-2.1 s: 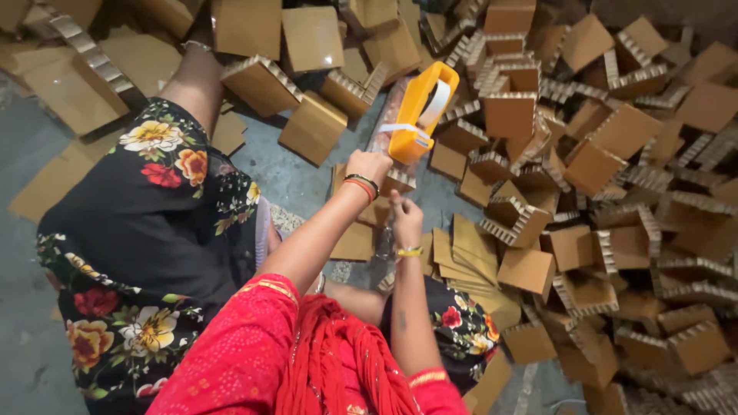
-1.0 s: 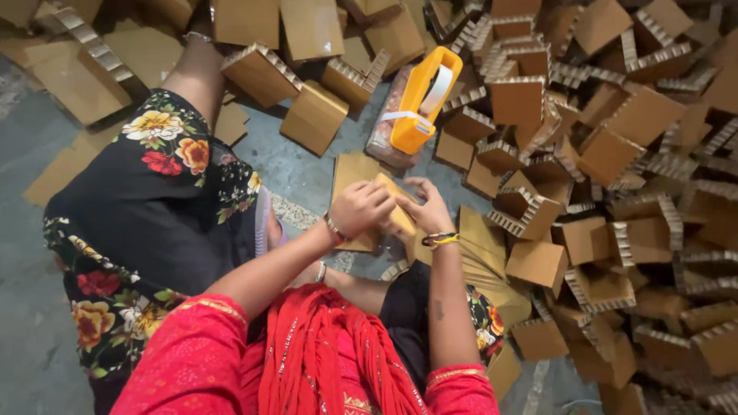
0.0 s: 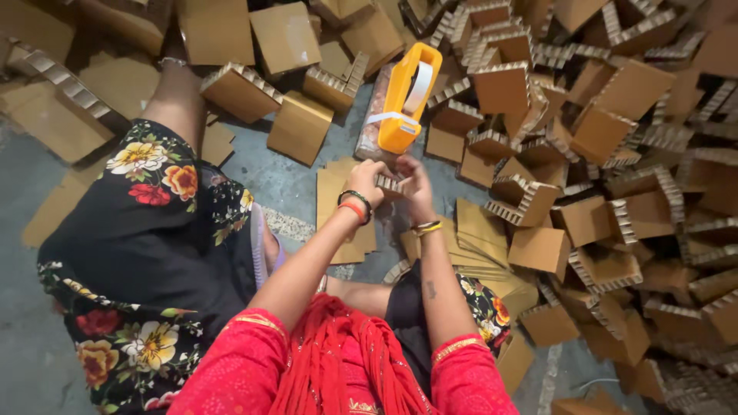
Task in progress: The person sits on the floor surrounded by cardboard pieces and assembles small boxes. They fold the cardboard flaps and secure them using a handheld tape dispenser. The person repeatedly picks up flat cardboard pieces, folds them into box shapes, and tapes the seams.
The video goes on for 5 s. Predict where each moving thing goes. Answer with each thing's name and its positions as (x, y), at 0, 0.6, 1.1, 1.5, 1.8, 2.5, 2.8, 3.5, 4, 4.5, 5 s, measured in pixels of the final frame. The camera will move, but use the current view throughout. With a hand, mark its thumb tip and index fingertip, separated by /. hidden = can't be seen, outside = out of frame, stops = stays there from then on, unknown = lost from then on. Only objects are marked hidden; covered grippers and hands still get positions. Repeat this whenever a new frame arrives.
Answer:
folded honeycomb cardboard corner piece: (386, 188) (375, 173) (378, 175) (382, 175) (382, 171) (321, 114) hidden hidden hidden hidden hidden
folded honeycomb cardboard corner piece: (521, 198) (521, 198) (521, 198) (521, 198) (521, 198) (521, 198) (523, 196) (349, 233) (341, 242) (343, 246) (350, 219)
left hand: (383, 190)/(387, 180) (374, 171)/(382, 162) (379, 174)/(381, 160) (366, 171)/(376, 159) (365, 170)/(373, 156) (339, 196)/(342, 187) (241, 139)/(222, 131) (325, 205)/(314, 186) (331, 209)/(329, 172) (356, 194)/(346, 201) (339, 205)/(351, 192)
right hand: (408, 178)/(409, 161) (397, 180)/(391, 197) (386, 181)/(399, 173) (397, 148)/(399, 153) (392, 153)/(396, 155) (466, 184)/(464, 181) (505, 203)/(544, 188) (377, 224)/(374, 205) (358, 231)/(351, 215) (362, 223)/(350, 192) (443, 207)/(463, 200)

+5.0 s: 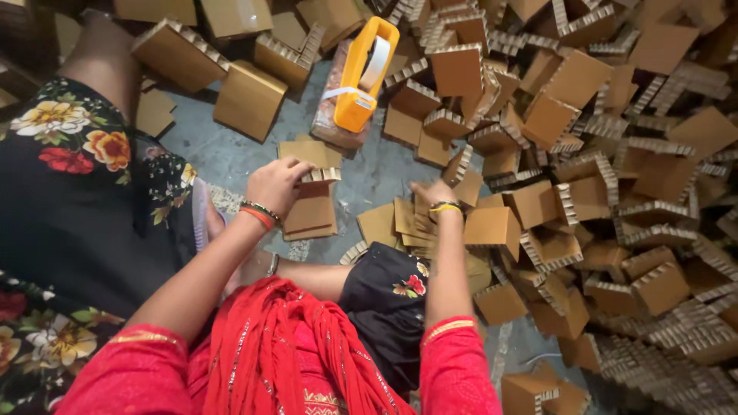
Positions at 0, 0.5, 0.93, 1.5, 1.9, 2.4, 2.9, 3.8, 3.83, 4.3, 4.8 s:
folded honeycomb cardboard corner piece: (311, 198) (307, 196) (302, 206) (315, 196) (313, 193) (330, 161) (335, 166) (338, 184) (335, 185) (317, 145) (327, 173)
small flat tan cardboard sheet: hidden (427, 184) (328, 184) (319, 217) (300, 221) hidden hidden hidden hidden hidden hidden
left hand: (299, 183)/(311, 169) (298, 186)/(310, 167) (300, 183)/(308, 174) (299, 196)/(317, 174) (299, 189)/(313, 167) (317, 138)/(325, 130) (324, 150)/(336, 138) (330, 189)/(338, 179) (327, 193)/(335, 183) (296, 161)/(272, 148) (332, 164)/(323, 147)
right hand: (407, 183)/(428, 176) (441, 179)/(443, 171) (338, 219)/(339, 214) (309, 238)/(298, 209) (305, 239)/(293, 208) (370, 75)/(370, 85) (345, 159)/(350, 178) (353, 174)/(351, 165) (352, 175)/(351, 164) (331, 171)/(344, 155) (337, 174)/(342, 152)

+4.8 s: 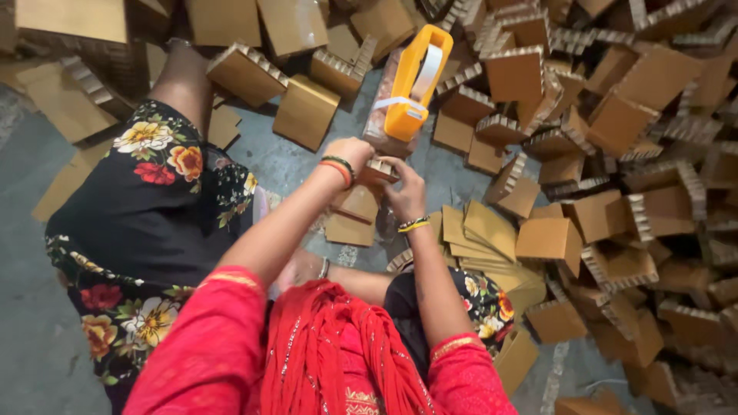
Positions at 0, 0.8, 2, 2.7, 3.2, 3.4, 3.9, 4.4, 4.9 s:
folded honeycomb cardboard corner piece: (369, 182) (377, 174) (374, 197) (382, 171) (385, 176) (383, 172) (391, 171) (392, 174) (419, 233)
left hand: (374, 174)/(367, 157) (365, 148)/(367, 151) (365, 200)/(372, 189) (382, 165)/(394, 139) (371, 171)/(384, 163) (371, 166)/(383, 157) (387, 166)/(388, 154) (385, 166)/(389, 156) (398, 224)/(403, 218)
right hand: (378, 183)/(384, 162) (389, 176)/(386, 192) (384, 192)/(382, 190) (374, 176)/(389, 163) (424, 108)/(420, 110) (429, 105)/(422, 113) (389, 178)/(395, 199) (407, 140)/(404, 142) (389, 173)/(383, 170)

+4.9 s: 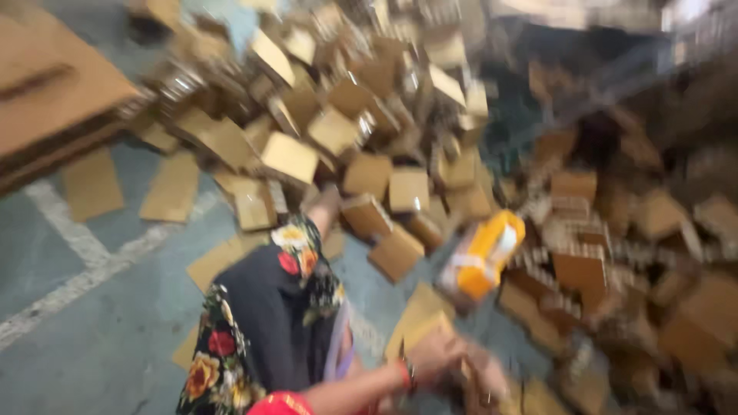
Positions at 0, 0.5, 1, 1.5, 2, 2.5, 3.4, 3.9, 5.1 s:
folded honeycomb cardboard corner piece: (473, 375) (445, 298) (488, 316) (486, 313) (480, 313) (475, 320) (435, 218) (410, 154) (410, 154)
folded honeycomb cardboard corner piece: (579, 272) (579, 272) (579, 272) (579, 272) (579, 272) (579, 272) (579, 272) (579, 272) (414, 333)
long flat tan cardboard sheet: (417, 323) (417, 323) (417, 323) (417, 323) (417, 323) (417, 323) (417, 323) (417, 323) (425, 303)
left hand: (452, 359)/(459, 353) (411, 301)/(417, 280) (435, 320)/(436, 316) (434, 321)/(435, 321) (434, 323)/(432, 315) (438, 329)/(433, 310) (282, 226)/(277, 213) (289, 184)/(285, 179) (412, 298)/(423, 272)
right hand: (450, 307)/(445, 304) (475, 302)/(468, 286) (461, 321)/(455, 311) (468, 318)/(458, 332) (446, 341)/(450, 313) (441, 341)/(448, 317) (516, 338)/(519, 325) (581, 295)/(591, 290) (434, 328)/(441, 314)

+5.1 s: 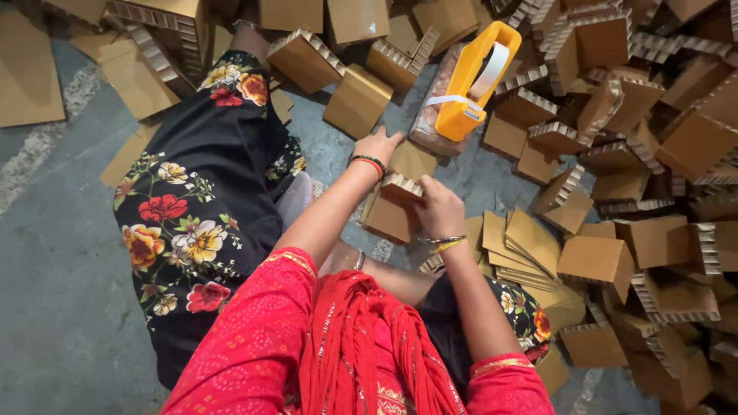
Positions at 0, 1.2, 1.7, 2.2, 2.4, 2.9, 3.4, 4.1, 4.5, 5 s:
folded honeycomb cardboard corner piece: (394, 206) (438, 242) (401, 203) (407, 196) (409, 196) (410, 204) (408, 195) (416, 178) (421, 175) (438, 165)
small flat tan cardboard sheet: hidden (543, 275) (438, 189) (509, 185) (470, 189) hidden hidden hidden hidden hidden
small flat tan cardboard sheet: hidden hidden hidden (476, 201) (496, 196) stops
left hand: (390, 169)/(399, 138) (441, 232)/(451, 217) (405, 192)/(409, 171) (405, 192)/(407, 169) (406, 193)/(408, 168) (401, 180)/(414, 167) (407, 199)/(406, 182) (401, 155)/(401, 160) (411, 148)/(411, 153) (431, 130)/(431, 133)
right hand: (416, 198)/(421, 183) (523, 292)/(560, 268) (411, 207)/(448, 196) (477, 200)/(516, 202) (437, 209)/(471, 204) (413, 212)/(440, 191) (410, 196)/(415, 181) (430, 175)/(443, 151) (482, 96)/(481, 107) (460, 162)/(450, 179)

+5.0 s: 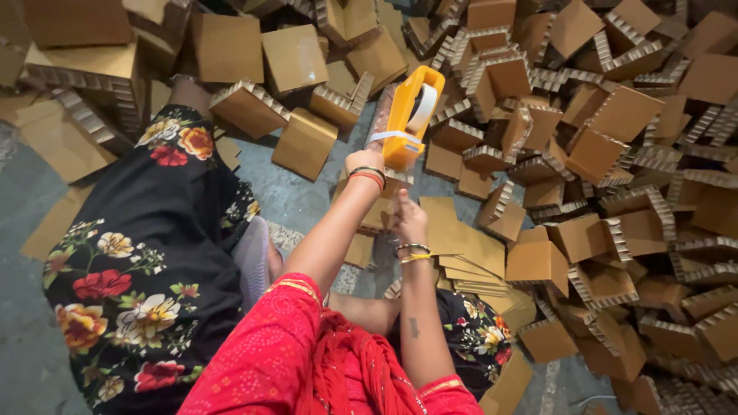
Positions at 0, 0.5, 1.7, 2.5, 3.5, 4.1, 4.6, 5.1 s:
folded honeycomb cardboard corner piece: (385, 194) (387, 188) (375, 213) (369, 205) (373, 204) (380, 204) (370, 213) (375, 185)
left hand: (374, 162)/(374, 164) (373, 167)/(374, 170) (362, 210)/(367, 201) (367, 192)/(366, 184) (368, 188)/(372, 186) (377, 189)/(383, 182) (362, 217)/(372, 203) (375, 183)/(372, 167)
right hand: (405, 191)/(398, 207) (387, 181)/(411, 172) (405, 197)/(395, 195) (380, 197)/(383, 182) (374, 208)/(386, 213) (390, 179)/(390, 186) (393, 203)/(397, 191) (378, 184)/(387, 173)

